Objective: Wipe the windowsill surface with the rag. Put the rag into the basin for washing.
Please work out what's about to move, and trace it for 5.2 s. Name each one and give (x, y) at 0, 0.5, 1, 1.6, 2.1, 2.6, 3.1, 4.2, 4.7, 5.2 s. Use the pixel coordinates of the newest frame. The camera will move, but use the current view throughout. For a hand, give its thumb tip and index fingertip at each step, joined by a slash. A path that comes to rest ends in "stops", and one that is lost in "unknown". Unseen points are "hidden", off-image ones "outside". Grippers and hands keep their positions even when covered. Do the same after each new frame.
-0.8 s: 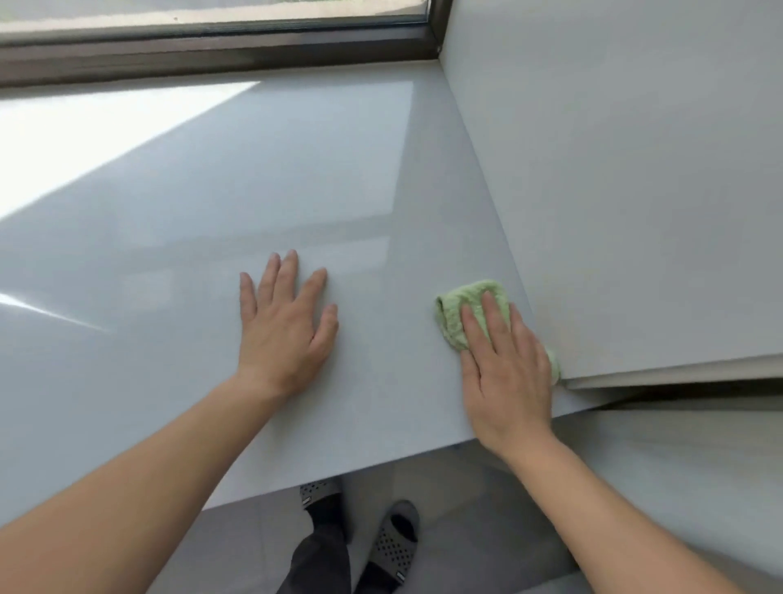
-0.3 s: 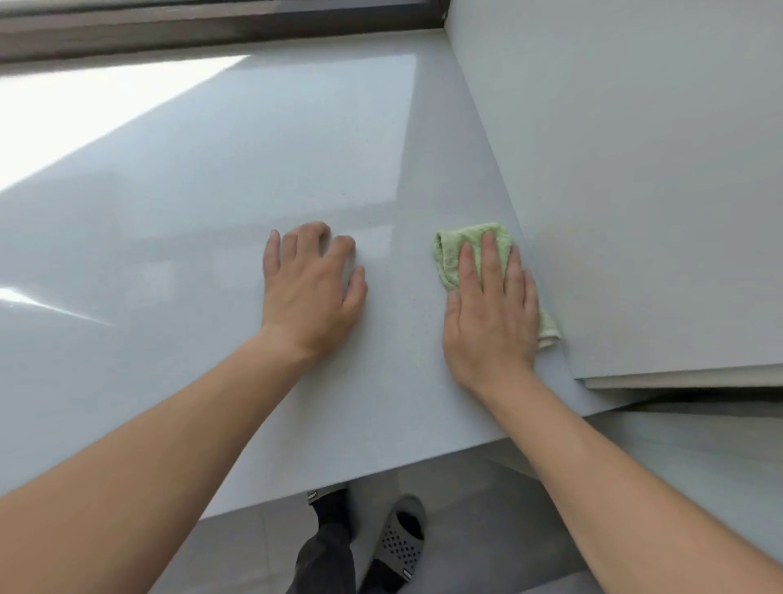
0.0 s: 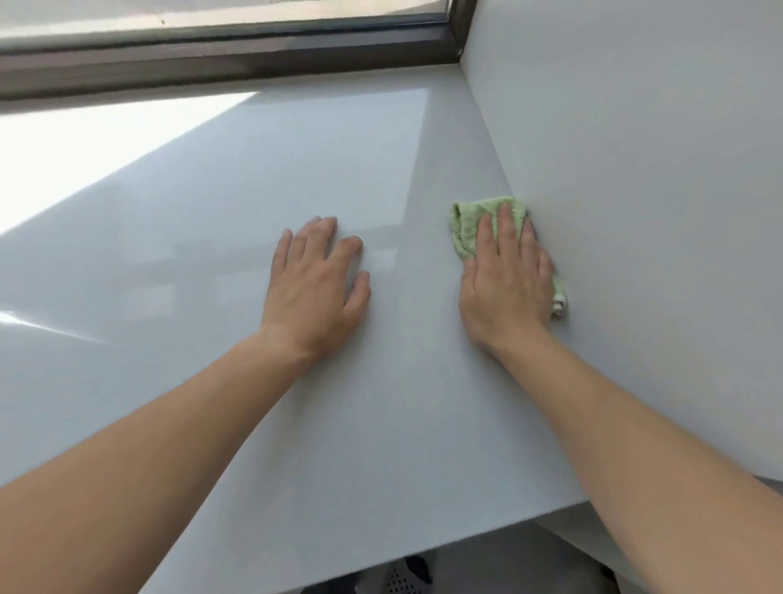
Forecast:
light green rag: (502, 247) (470, 194) (401, 96) (498, 256) (455, 470) (409, 518) (337, 489) hidden hidden hidden
left hand: (361, 272)/(354, 245) (336, 181)/(325, 143) (335, 177)/(324, 139) (328, 177)/(322, 155) (282, 495)/(279, 441) (376, 492)/(350, 435) (177, 550)/(185, 517) unknown
right hand: (472, 259)/(489, 220) (441, 204)/(457, 174) (381, 110)/(379, 79) (478, 274)/(488, 235) (430, 511)/(424, 447) (419, 519)/(445, 472) (338, 538)/(319, 484) unknown

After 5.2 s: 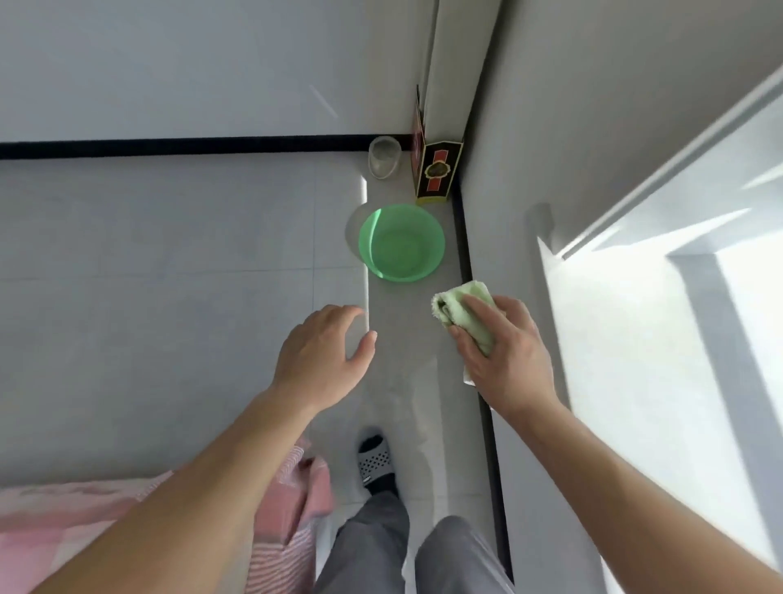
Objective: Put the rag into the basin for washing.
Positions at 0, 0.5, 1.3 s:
light green rag: (469, 318) (420, 186) (399, 209)
left hand: (368, 331)/(356, 312) (365, 174)/(360, 172) (399, 206)/(396, 210)
right hand: (457, 329)/(464, 301) (411, 192)/(422, 179) (387, 212)/(407, 206)

